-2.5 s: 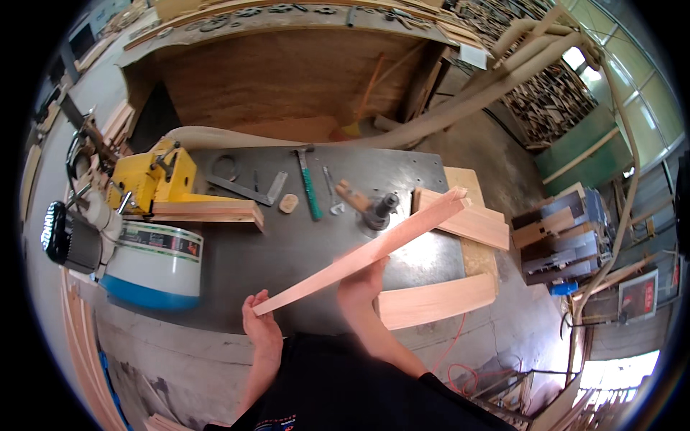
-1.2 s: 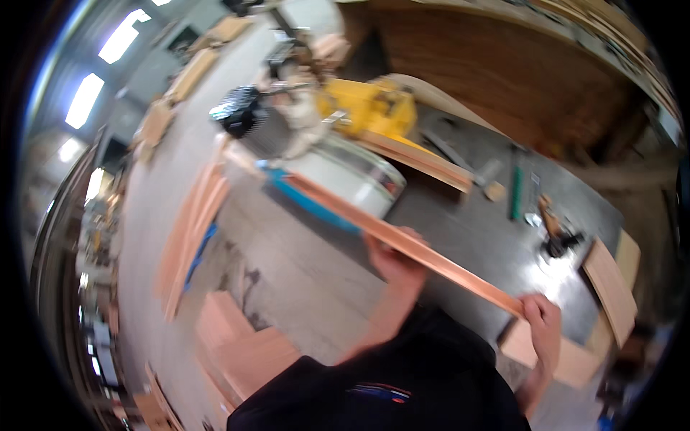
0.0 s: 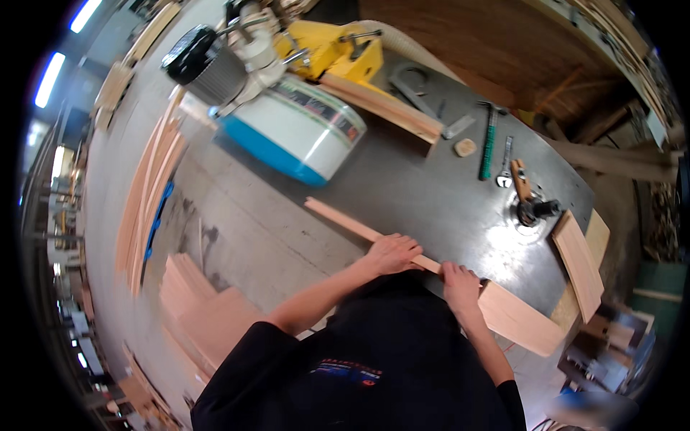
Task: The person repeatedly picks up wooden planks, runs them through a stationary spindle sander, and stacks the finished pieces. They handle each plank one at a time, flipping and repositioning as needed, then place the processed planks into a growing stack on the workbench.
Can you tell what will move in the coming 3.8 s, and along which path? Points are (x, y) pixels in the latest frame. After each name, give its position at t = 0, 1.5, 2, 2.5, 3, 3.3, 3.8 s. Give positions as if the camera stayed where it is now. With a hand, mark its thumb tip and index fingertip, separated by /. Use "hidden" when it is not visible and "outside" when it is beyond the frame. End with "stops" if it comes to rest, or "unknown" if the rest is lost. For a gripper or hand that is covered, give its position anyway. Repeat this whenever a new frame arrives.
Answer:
light wooden plank: (397, 248) (449, 222) (461, 221) (452, 211) (418, 170) (408, 165) (396, 164)
left hand: (421, 270)/(414, 254) (384, 166)/(383, 171) (424, 176)/(425, 164) (425, 234)/(427, 213) (380, 193)/(386, 169) (373, 189)/(376, 164) (409, 212)/(414, 189)
right hand: (448, 276)/(447, 272) (504, 262)/(511, 253) (494, 259)/(522, 257) (493, 258)/(518, 260) (460, 212)/(488, 217) (451, 203)/(479, 208) (452, 204)/(469, 215)

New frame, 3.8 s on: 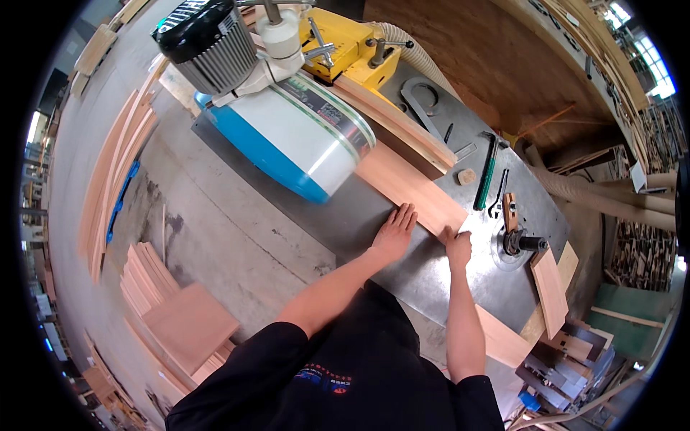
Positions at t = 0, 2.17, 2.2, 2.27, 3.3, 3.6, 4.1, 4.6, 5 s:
light wooden plank: (401, 185) (366, 175) stops
light wooden plank: hidden (203, 63) (203, 63) (203, 63) (134, 131) (103, 163) (112, 227) (182, 240) (492, 332)
left hand: (405, 234)/(413, 211) (197, 257)/(200, 254) (198, 253)/(201, 250) (198, 245)/(202, 242) (153, 161)/(165, 151) (128, 165)/(133, 163) (125, 219)/(133, 216) (224, 241)/(240, 257) (452, 302)/(456, 302)
right hand: (445, 227)/(459, 239) (293, 215)/(295, 218) (272, 210)/(276, 214) (234, 189)/(239, 190) (158, 140)/(157, 132) (135, 170)/(139, 161) (168, 232)/(177, 220) (297, 291)/(301, 280) (449, 352)/(433, 347)

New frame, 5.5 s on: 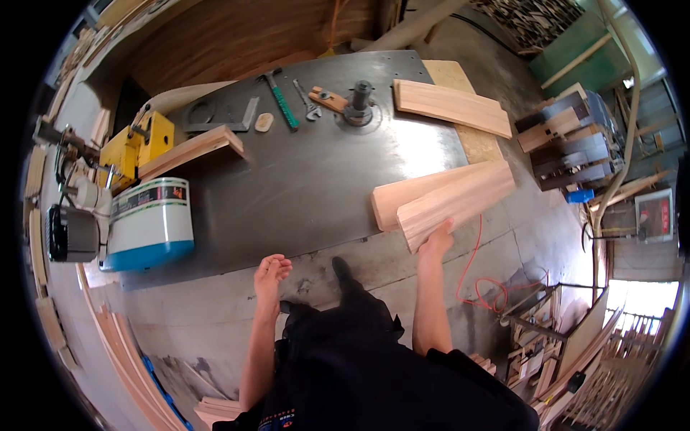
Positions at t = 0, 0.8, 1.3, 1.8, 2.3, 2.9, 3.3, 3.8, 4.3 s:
light wooden plank: (192, 205) (192, 205) (192, 205) (192, 205) (146, 197) (152, 183) (149, 208) (151, 216) (149, 219)
light wooden plank: (457, 203) (374, 230) stops
left hand: (276, 260)/(283, 257) (249, 299)/(253, 296) (192, 344)/(194, 338) (181, 361)/(183, 358) (176, 364)/(182, 363) (151, 358)/(156, 357) (151, 348)/(155, 347) (121, 319)/(125, 318) (130, 328)/(134, 329)
right hand: (451, 219)/(439, 217) (299, 269)/(308, 273) (225, 303)/(231, 296) (136, 308)/(139, 304) (119, 240)/(115, 232) (118, 225)/(120, 219) (112, 239)/(109, 226) (119, 242)/(112, 219) (119, 242)/(109, 218)

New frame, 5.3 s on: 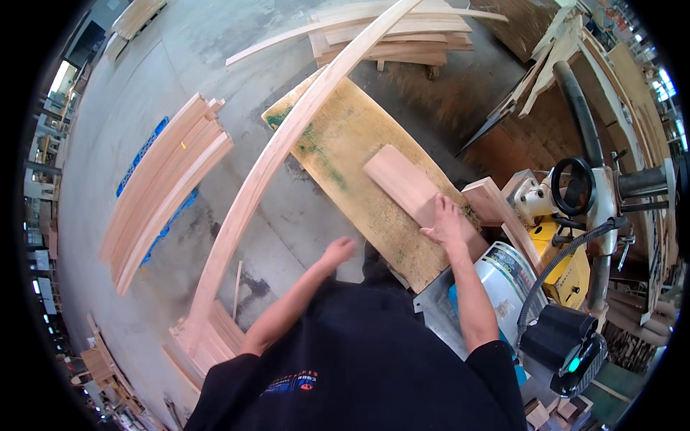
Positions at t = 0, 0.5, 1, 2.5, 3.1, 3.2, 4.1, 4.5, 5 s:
light wooden plank: (423, 200) (331, 267) (332, 337) outside (380, 425) (377, 420) outside outside outside
left hand: (355, 242)/(355, 240) (298, 239)/(316, 234) (282, 260)/(313, 246) (374, 353)/(374, 369) (355, 332)/(372, 335) (356, 330)/(372, 334) outside outside outside
right hand: (425, 230)/(441, 195) (395, 296)/(416, 279) (383, 399)/(403, 392) outside outside outside outside outside/(415, 429) outside/(410, 430)

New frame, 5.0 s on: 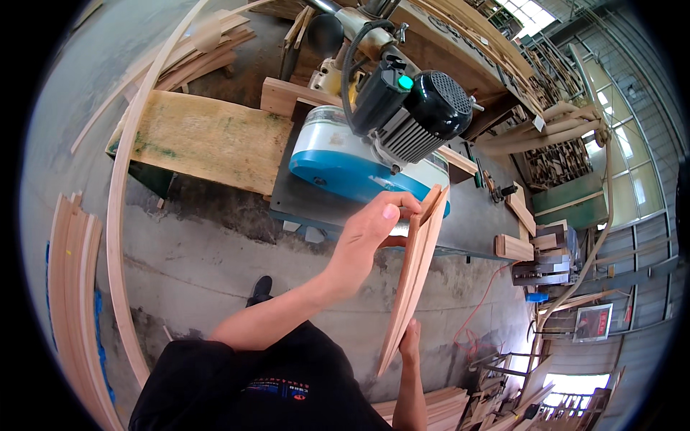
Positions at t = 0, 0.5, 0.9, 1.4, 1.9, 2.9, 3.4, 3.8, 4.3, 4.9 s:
light wooden plank: (415, 278) (421, 282) (434, 289) (481, 306) (515, 266) (525, 243) (523, 243) (530, 239) stops
light wooden plank: (522, 213) (522, 213) (522, 213) (522, 213) (522, 213) (515, 213) (522, 213) (545, 223) (549, 230) (538, 210)
left hand: (396, 208)/(417, 211) (416, 225)/(417, 206) (439, 215)/(449, 222) (462, 268)/(459, 273) (477, 250)/(476, 253) (515, 245)/(514, 242) (512, 246)/(511, 242) (529, 236)/(523, 231) (536, 252)/(533, 244) (516, 240)/(517, 240)
right hand: (413, 319)/(396, 327) (418, 326)/(407, 342) (432, 340)/(421, 353) (482, 327)/(470, 333) (517, 272)/(508, 272) (521, 223)/(515, 226) (529, 220)/(524, 220) (554, 220)/(552, 214) (551, 223)/(547, 219) (539, 204)/(535, 202)

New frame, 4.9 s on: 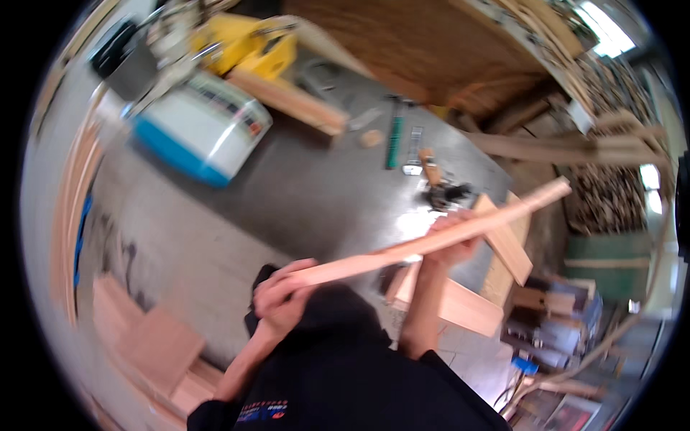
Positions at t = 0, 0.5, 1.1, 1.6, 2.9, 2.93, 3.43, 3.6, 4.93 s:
light wooden plank: (437, 239) (467, 164) (181, 174) (186, 201) (374, 173) (373, 171) (345, 187) (345, 194) (304, 160)
left hand: (311, 280)/(307, 281) (332, 231)/(305, 170) (152, 175)/(184, 167) (143, 183)/(167, 178) (354, 236)/(363, 222) (348, 239)/(357, 226) (310, 236)/(314, 219) (320, 223)/(325, 201) (316, 211)/(316, 186)
right hand: (486, 232)/(470, 223) (452, 206)/(441, 177) (349, 247)/(344, 240) (313, 266)/(311, 237) (408, 202)/(415, 194) (406, 200)/(413, 192) (386, 210)/(393, 194) (406, 216)/(422, 204) (356, 196)/(376, 202)

